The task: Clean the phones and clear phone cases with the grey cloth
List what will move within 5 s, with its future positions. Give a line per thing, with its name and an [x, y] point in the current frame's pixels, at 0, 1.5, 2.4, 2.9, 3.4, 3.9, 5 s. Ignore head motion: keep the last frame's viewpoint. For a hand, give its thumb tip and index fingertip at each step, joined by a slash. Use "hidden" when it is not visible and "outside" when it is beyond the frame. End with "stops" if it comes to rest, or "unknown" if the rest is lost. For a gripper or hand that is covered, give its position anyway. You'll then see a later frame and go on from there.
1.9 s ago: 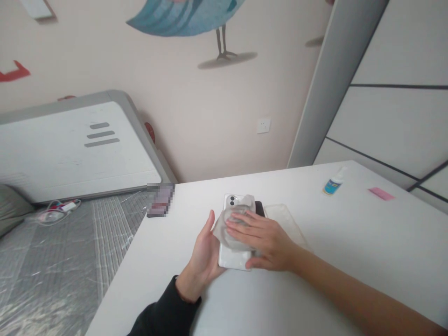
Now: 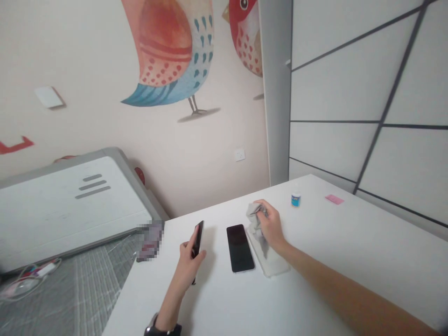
white-backed phone: [197, 248] [204, 257] stops
black phone: [239, 248] [240, 244] [235, 237] [238, 239] [245, 242] [242, 238] [238, 228]
clear phone case: [270, 254] [271, 247] [258, 226] [247, 241] [249, 242] [243, 238] [239, 229]
grey cloth: [257, 224] [281, 211] stops
left hand: [201, 250]/[195, 228] [254, 252]/[232, 230] [240, 256]/[230, 233] [243, 255]/[230, 229] [254, 251]/[250, 238] [242, 246]/[240, 250] [243, 246]/[239, 233]
right hand: [257, 211]/[252, 211] [259, 222]/[258, 226] [257, 204]/[253, 205] [240, 221]/[236, 220] [244, 214]/[242, 213] [242, 221]/[244, 212] [246, 209]/[237, 219]

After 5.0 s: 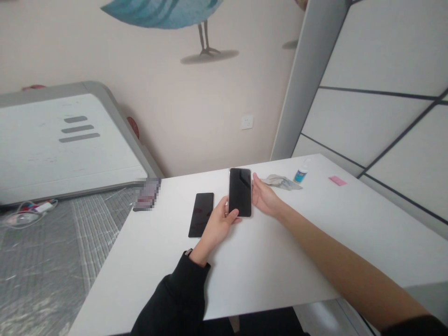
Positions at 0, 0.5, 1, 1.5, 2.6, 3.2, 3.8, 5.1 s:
white-backed phone: [201, 214] [201, 214] [204, 216] [209, 220] stops
black phone: [240, 192] [224, 184] [234, 209] [227, 216] stops
clear phone case: [240, 193] [224, 185] [235, 210] [227, 217] [231, 215] stops
grey cloth: [282, 182] [282, 182] [282, 182] [282, 182] [274, 202] [275, 241] [282, 236] [268, 224]
left hand: [241, 209]/[237, 198] [227, 201]/[223, 192] [206, 206]/[207, 192] [212, 215]/[209, 200] [237, 211]/[239, 199] [263, 228]/[258, 230] [270, 260]/[269, 258] [278, 264]/[270, 229]
right hand: [250, 175]/[237, 184] [229, 203]/[227, 203] [232, 199]/[233, 185] [231, 206]/[231, 193] [268, 187]/[284, 202] [284, 235]/[296, 239] [317, 247]/[313, 252] [278, 236]/[270, 211]

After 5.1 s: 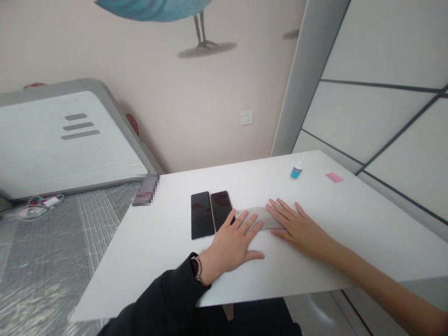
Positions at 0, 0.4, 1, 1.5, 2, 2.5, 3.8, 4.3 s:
small spray bottle with blue label: [298, 170] [298, 170] [271, 178] [252, 184] [250, 186] [250, 186] [360, 253] [311, 216]
small clear bottle cap: hidden hidden hidden [252, 179] [251, 180] [251, 181] [192, 252] [287, 169]
left hand: [267, 258]/[262, 224] [224, 217]/[227, 198] [207, 207]/[204, 192] [206, 205]/[204, 191] [223, 216]/[222, 197] [223, 216]/[222, 198] [200, 259]/[196, 264] [286, 169]/[288, 168]
right hand: [270, 231]/[264, 207] [295, 184]/[296, 181] unknown

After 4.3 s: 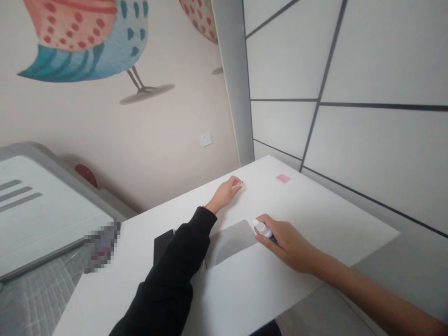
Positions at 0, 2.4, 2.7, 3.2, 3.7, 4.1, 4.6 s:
grey cloth: [230, 243] outside [243, 245] [238, 236] [232, 244] stops
small spray bottle with blue label: [265, 231] [342, 318] [250, 211] [253, 206] [259, 234] [253, 233] [247, 235]
left hand: [242, 185]/[244, 183] [216, 326]/[226, 324] [214, 228]/[217, 225] [246, 260]/[246, 234] [244, 275]/[243, 243] [219, 256]/[223, 239] [181, 243]/[189, 236]
right hand: [257, 233]/[254, 228] [296, 302]/[299, 305] [243, 217]/[248, 218] [244, 211]/[249, 208] [248, 218]/[240, 212] [242, 235]/[236, 215] [238, 231]/[231, 217]

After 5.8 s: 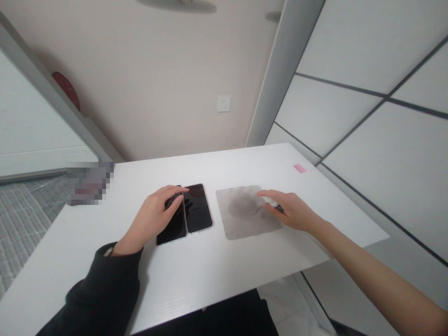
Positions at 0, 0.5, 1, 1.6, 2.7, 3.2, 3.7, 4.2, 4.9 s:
white-backed phone: [171, 218] [171, 218] [171, 218] [155, 211] [139, 207] [155, 212] [152, 208] [152, 206] [168, 227]
grey cloth: [247, 212] [247, 212] [247, 212] [245, 214] [249, 212] [170, 192] [178, 203] [178, 207] [185, 205]
small spray bottle with blue label: [276, 206] [277, 164] [272, 169] stops
left hand: [184, 196]/[188, 193] [184, 196]/[188, 194] [167, 199]/[158, 193] [170, 204]/[151, 200] [163, 191]/[172, 185] [163, 191]/[183, 188] [162, 192]/[187, 190] [156, 189]/[189, 183] [172, 196]/[198, 194]
right hand: [266, 205]/[256, 195] [267, 166]/[276, 154] [283, 184]/[287, 181] [243, 195]/[241, 193] [246, 191]/[248, 198] [174, 215]/[170, 207] [169, 264]/[169, 217] [163, 275]/[167, 219] [172, 254]/[174, 209]

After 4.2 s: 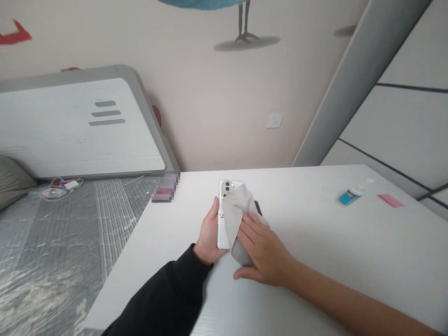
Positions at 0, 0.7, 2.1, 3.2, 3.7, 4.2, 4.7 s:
white-backed phone: [227, 215] [239, 239] [231, 240] [220, 213] [242, 238] stops
grey cloth: [242, 219] [249, 218] [243, 218] [230, 236] [254, 215] [251, 221] [251, 219]
left hand: [221, 197]/[250, 197] [234, 206]/[258, 209] [229, 201]/[256, 210] [209, 196]/[238, 196] [235, 208]/[258, 211] [233, 206]/[253, 206] [231, 205]/[251, 204]
right hand: [231, 286]/[227, 228] [240, 267]/[234, 219] [236, 272]/[230, 231] [233, 295]/[224, 246] [245, 244]/[243, 205] [245, 247]/[239, 204] [245, 245]/[239, 205]

